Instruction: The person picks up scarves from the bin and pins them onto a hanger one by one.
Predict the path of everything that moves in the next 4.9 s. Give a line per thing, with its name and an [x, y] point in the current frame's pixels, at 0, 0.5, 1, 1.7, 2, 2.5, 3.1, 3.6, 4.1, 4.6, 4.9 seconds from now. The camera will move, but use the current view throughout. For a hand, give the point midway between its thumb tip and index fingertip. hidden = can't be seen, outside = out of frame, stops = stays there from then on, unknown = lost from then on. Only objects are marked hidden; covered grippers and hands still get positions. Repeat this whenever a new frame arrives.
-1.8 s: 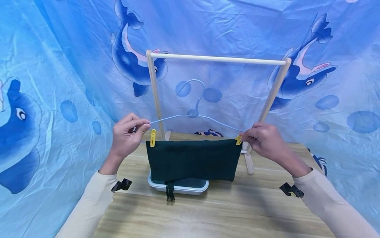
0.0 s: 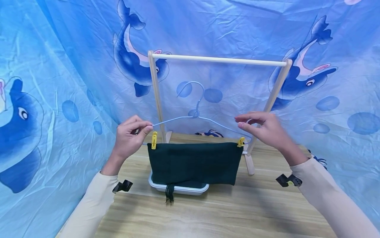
light blue wire hanger: [196, 118] [196, 118] [197, 118] [200, 116] [202, 111] [211, 105] [232, 103] [249, 95] [265, 82] [261, 74] [255, 75]
dark green scarf: [195, 164] [195, 164] [195, 164] [199, 164] [201, 162] [210, 158] [226, 158] [240, 154] [256, 143] [256, 133] [251, 130]
yellow clothespin: [154, 140] [155, 140] [155, 140] [158, 139] [159, 136] [166, 129] [182, 126] [197, 117] [213, 103] [218, 93] [216, 93]
yellow clothespin: [241, 142] [241, 142] [241, 141] [245, 142] [248, 141] [260, 138] [281, 140] [299, 140] [316, 129] [308, 120] [296, 118]
left hand: [148, 128] [149, 128] [148, 128] [153, 126] [154, 122] [148, 111] [148, 107] [155, 110] stops
right hand: [235, 122] [220, 123] [219, 125] [224, 124] [227, 121] [238, 116] [259, 116] [278, 111] [294, 97] [287, 88] [277, 88]

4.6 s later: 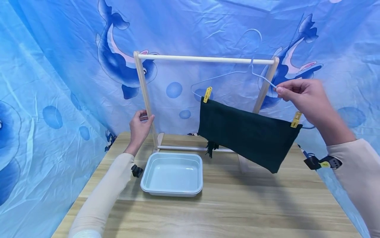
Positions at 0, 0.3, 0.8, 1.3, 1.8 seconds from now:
light blue wire hanger: [250, 74] [244, 75] [236, 80] [231, 88] [227, 90]
dark green scarf: [246, 134] [241, 131] [235, 133] [231, 135] [226, 136]
yellow clothespin: [208, 95] [205, 94] [202, 97] [201, 101] [197, 103]
yellow clothespin: [296, 120] [285, 118] [274, 120] [266, 126] [261, 128]
right hand: [275, 88] [266, 89] [257, 92] [250, 99] [245, 103]

